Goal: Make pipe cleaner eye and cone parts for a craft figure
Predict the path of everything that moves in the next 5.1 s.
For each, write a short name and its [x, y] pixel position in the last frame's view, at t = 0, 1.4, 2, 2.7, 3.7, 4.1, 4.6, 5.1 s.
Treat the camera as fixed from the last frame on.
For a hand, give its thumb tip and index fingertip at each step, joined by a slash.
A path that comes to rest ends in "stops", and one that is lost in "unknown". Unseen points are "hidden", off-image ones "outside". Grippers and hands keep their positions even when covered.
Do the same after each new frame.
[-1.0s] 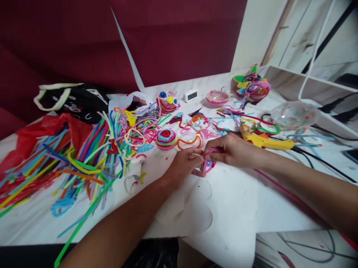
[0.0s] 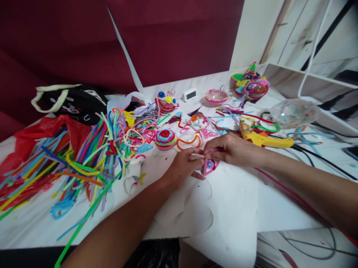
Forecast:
pipe cleaner eye with purple bead and long pink tail: [209, 165] [209, 164] [207, 160] [205, 157] [200, 147] stops
left hand: [208, 162]/[206, 154] [210, 163]/[204, 152] [205, 161]/[202, 151] [203, 157]/[199, 147] [197, 149]/[190, 143] [196, 148]/[188, 142] [195, 147]/[185, 141] [196, 147]/[185, 141]
right hand: [210, 156]/[206, 160] [210, 154]/[205, 156] [212, 150]/[210, 151] [214, 149]/[212, 151] [214, 142]/[211, 145] [209, 145]/[212, 149] [206, 142]/[210, 142] [203, 142]/[208, 142]

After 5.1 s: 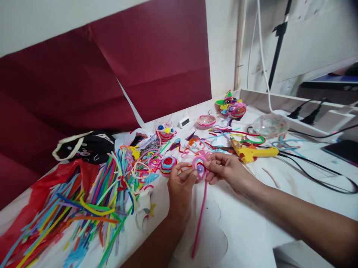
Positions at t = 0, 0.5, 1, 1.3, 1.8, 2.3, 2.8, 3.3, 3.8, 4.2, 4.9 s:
left hand: [197, 170]/[187, 166] [199, 170]/[189, 166] [199, 171]/[190, 167] [199, 171]/[190, 167] [199, 171]/[189, 166] [198, 172]/[190, 168] [205, 175]/[198, 169] [208, 179]/[198, 170] [207, 179]/[199, 170] stops
right hand: [202, 165]/[206, 164] [202, 165]/[206, 167] [203, 167]/[208, 167] [204, 170]/[208, 168] [203, 168]/[207, 169] [202, 174]/[206, 170] [203, 173]/[208, 170] [204, 171]/[208, 170] [205, 175]/[208, 171] [208, 177]/[208, 168] [206, 175]/[208, 168]

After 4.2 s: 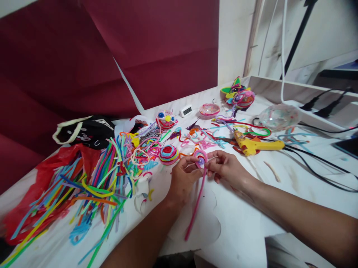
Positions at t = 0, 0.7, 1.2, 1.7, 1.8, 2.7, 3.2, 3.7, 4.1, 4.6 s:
pipe cleaner eye with purple bead and long pink tail: [200, 160] [201, 160] [200, 161] [199, 165] [199, 166] [200, 168] [200, 166] [201, 164] stops
left hand: [206, 170]/[198, 161] [206, 169]/[200, 160] [208, 170]/[198, 162] [206, 174]/[199, 161] [209, 175]/[200, 161] [210, 178]/[204, 166] [212, 175]/[204, 164] [212, 174]/[205, 161] [214, 173]/[201, 159] [213, 172]/[202, 151]
right hand: [206, 168]/[207, 159] [204, 165]/[207, 159] [205, 166]/[208, 160] [206, 168]/[209, 159] [205, 168]/[209, 159] [206, 171]/[211, 159] [207, 170]/[212, 159] [206, 168]/[212, 158] [207, 162]/[210, 158] [209, 159]/[207, 158]

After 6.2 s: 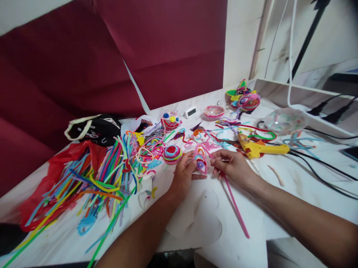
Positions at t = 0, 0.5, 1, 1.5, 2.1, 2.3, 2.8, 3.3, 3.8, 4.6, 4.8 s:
pipe cleaner eye with purple bead and long pink tail: [201, 164] [200, 166] [201, 169] [198, 170] [199, 169] [201, 169] [207, 169] [208, 168] [215, 169] [218, 171] [218, 171]
left hand: [199, 160]/[196, 151] [199, 162]/[199, 155] [199, 159]/[204, 166] [199, 159]/[200, 165] [204, 170]/[195, 174] [209, 179]/[197, 169] [205, 176]/[201, 171] [208, 174]/[205, 172] [213, 174]/[211, 172] [214, 178]/[215, 174] [213, 174]/[214, 172]
right hand: [209, 162]/[211, 161] [211, 159]/[213, 160] [219, 164]/[220, 167] [215, 176]/[223, 178] [213, 157]/[217, 157] [216, 158]/[214, 152] [223, 153]/[221, 155] [226, 154]/[231, 160] [225, 160]/[225, 161] [224, 164]/[222, 164] [224, 164]/[222, 164]

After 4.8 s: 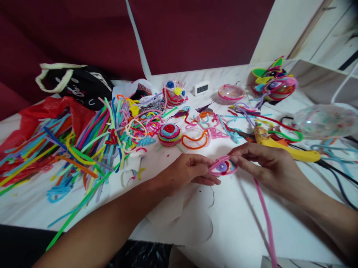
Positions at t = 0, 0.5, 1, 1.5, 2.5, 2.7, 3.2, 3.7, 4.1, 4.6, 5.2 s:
pipe cleaner eye with purple bead and long pink tail: [223, 167] [223, 168] [223, 169] [222, 169] [223, 168] [223, 167] [225, 167] [219, 153] [220, 148] [216, 144] [212, 141]
left hand: [216, 170]/[218, 168] [218, 170]/[218, 169] [219, 169]/[218, 170] [221, 172]/[217, 171] [211, 170]/[217, 166] [211, 169]/[218, 165] [214, 171]/[218, 175] [209, 160]/[212, 160] [209, 157]/[211, 156] [207, 155]/[206, 155] [205, 152]/[204, 154]
right hand: [234, 161]/[230, 160] [233, 162]/[229, 160] [234, 162]/[229, 162] [233, 163]/[229, 164] [231, 164]/[228, 164] [231, 163]/[229, 165] [232, 161]/[228, 164] [235, 157]/[237, 161] [234, 149]/[234, 152] [231, 140]/[231, 142] [226, 138]/[227, 138]

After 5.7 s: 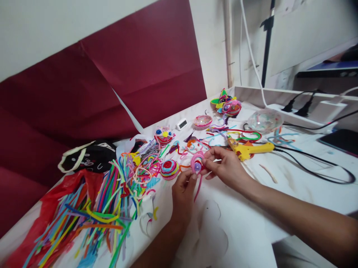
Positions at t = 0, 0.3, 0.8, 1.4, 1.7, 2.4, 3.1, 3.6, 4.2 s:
left hand: [196, 175]/[197, 175] [197, 175]/[198, 176] [195, 174]/[196, 175] [197, 175]/[198, 174] [198, 176]/[199, 174] [199, 176]/[200, 176] [201, 176]/[201, 178] [202, 176]/[202, 177] [201, 176]/[203, 180]
right hand: [201, 162]/[204, 159] [201, 163]/[205, 159] [202, 171]/[205, 169] [198, 177]/[203, 180] [200, 175]/[203, 178] [199, 173]/[205, 178] [200, 174]/[207, 182] [201, 175]/[204, 182] [201, 177]/[208, 183]

